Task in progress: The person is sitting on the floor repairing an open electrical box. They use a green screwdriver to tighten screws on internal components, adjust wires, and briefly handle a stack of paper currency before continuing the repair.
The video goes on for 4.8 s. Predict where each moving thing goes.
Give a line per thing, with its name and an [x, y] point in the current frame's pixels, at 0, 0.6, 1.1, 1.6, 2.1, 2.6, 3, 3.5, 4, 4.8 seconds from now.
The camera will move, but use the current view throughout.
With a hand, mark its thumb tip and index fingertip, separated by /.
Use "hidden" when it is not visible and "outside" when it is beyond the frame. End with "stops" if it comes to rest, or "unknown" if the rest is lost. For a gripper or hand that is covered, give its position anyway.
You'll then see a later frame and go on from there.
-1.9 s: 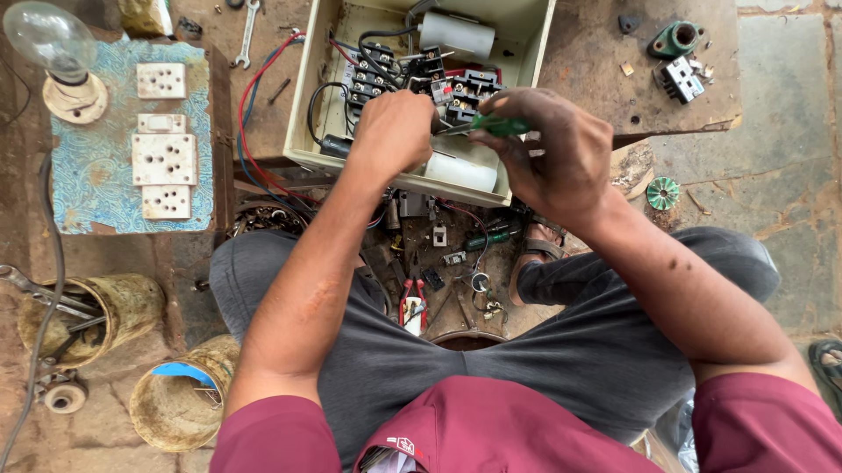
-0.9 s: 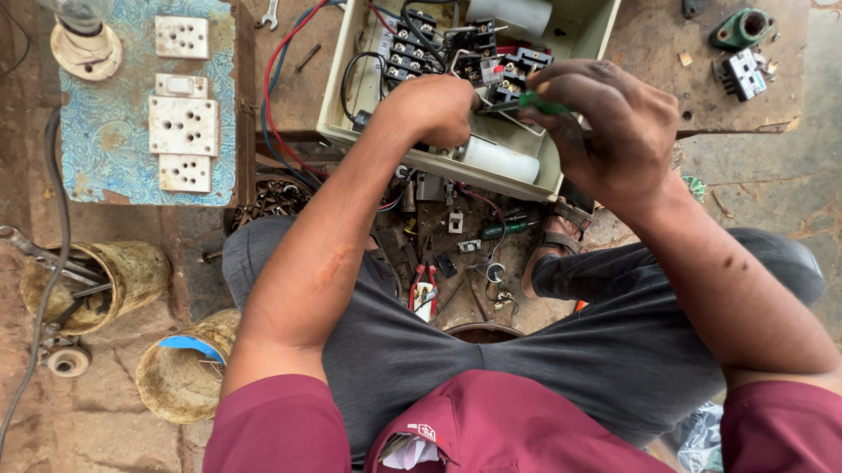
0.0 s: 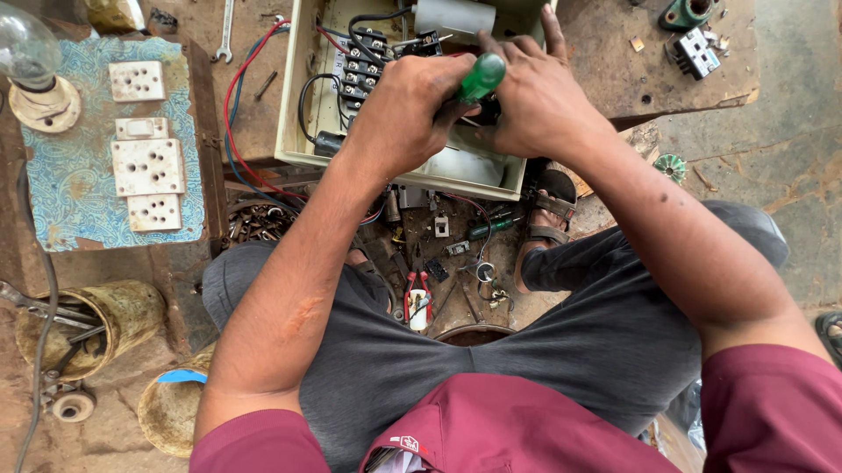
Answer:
green screwdriver: [479, 79] [451, 96] [453, 84] [427, 83] [422, 87] [451, 68] [463, 68] [446, 59] [436, 51] [458, 45]
left hand: [476, 103]/[477, 77] [454, 111]/[471, 95] [454, 104]/[467, 65] [445, 104]/[459, 72] [441, 107]/[450, 83] [465, 95]/[453, 24] [469, 87]/[483, 41] [464, 59]/[452, 29] [449, 45]/[441, 25] [476, 42]/outside
right hand: [483, 135]/[494, 33] [463, 122]/[494, 63] [466, 124]/[492, 69] [470, 130]/[496, 63] [483, 112]/[504, 83] [494, 94]/[483, 46] [489, 94]/[484, 52] [476, 136]/[480, 50] [461, 127]/[475, 76] [466, 125]/[473, 82]

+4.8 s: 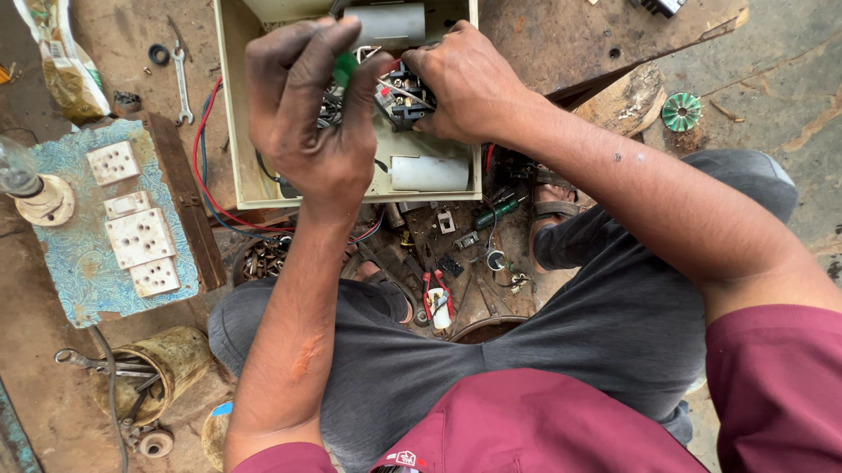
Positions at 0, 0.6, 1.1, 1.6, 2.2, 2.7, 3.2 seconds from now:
green screwdriver: [346, 70] [353, 61] [350, 77] [345, 67] [367, 80] [374, 89] [364, 107]
left hand: [370, 58]/[346, 18] [382, 59]/[360, 19] [378, 73]/[364, 45] [354, 65]/[357, 59] [346, 40]/[377, 55] [335, 53]/[373, 81] [347, 62]/[367, 110]

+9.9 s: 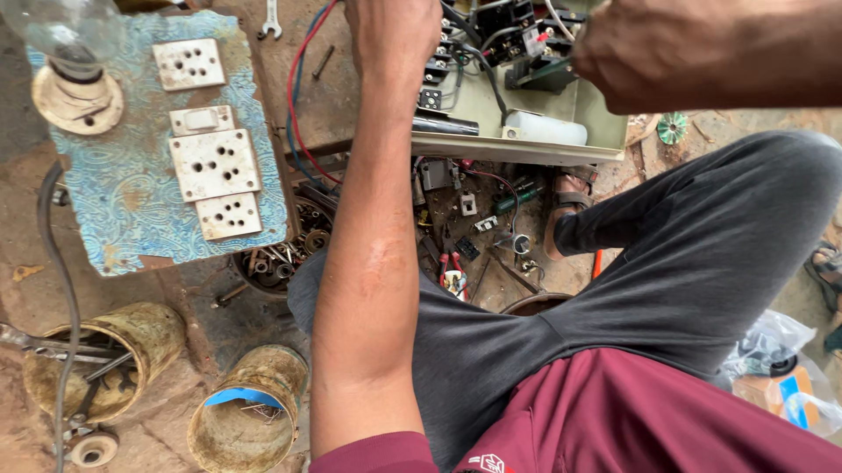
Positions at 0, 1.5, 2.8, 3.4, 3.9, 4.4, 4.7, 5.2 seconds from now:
left hand: outside outside [606, 6]/[593, 35] [618, 3]/[578, 57] outside/[530, 40] outside/[525, 40] outside/[532, 37] outside/[536, 45]
right hand: [641, 30]/[629, 16] [616, 84]/[621, 44] [557, 101]/[556, 80] [555, 107]/[564, 90] [552, 107]/[560, 86] [528, 121]/[540, 72] [527, 122]/[529, 49] [524, 121]/[539, 68]

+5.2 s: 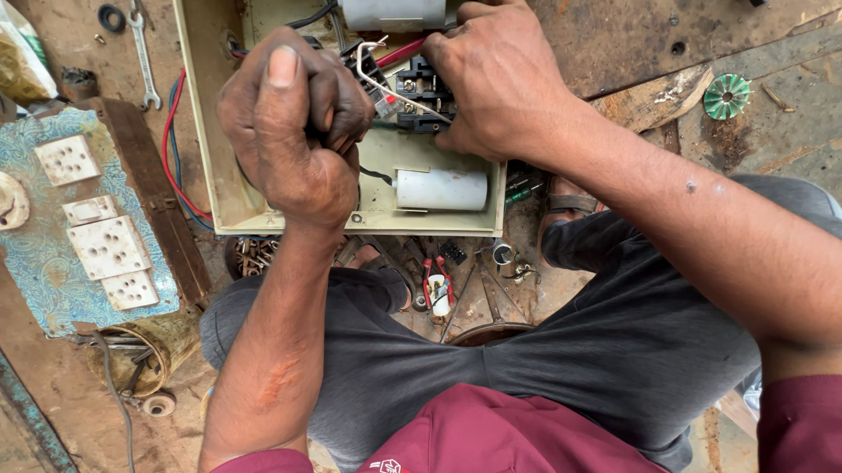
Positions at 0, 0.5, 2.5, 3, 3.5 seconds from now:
left hand: [275, 66]/[321, 122] [274, 73]/[320, 123] [370, 42]/[376, 45] [349, 60]/[383, 64] [330, 34]/[370, 48]
right hand: [446, 131]/[452, 65] [444, 130]/[448, 65] outside unknown

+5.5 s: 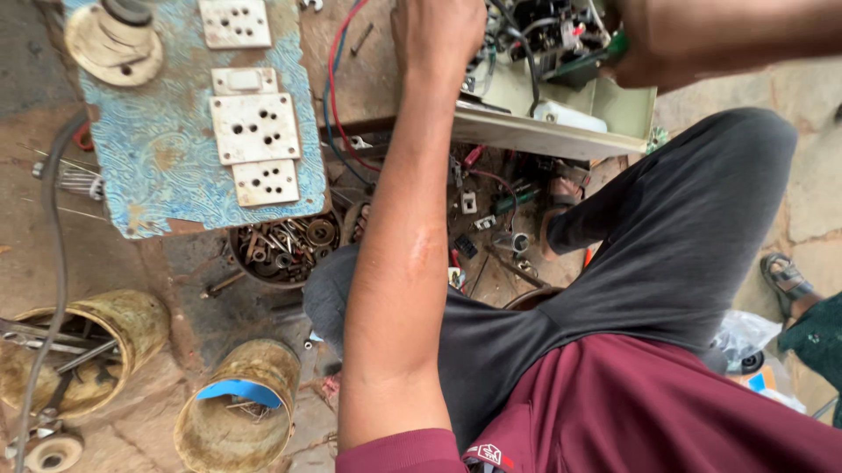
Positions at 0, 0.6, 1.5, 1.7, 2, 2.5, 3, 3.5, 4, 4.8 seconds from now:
green screwdriver: [599, 55] hidden hidden hidden hidden [550, 57] outside outside outside outside
right hand: [640, 49]/[655, 46] [624, 70]/[652, 73] [627, 48]/[651, 51] [613, 51]/[641, 39] [592, 16]/outside outside [639, 79]/[636, 28] [624, 60]/[627, 43] [640, 30]/outside [597, 113]/[582, 43]

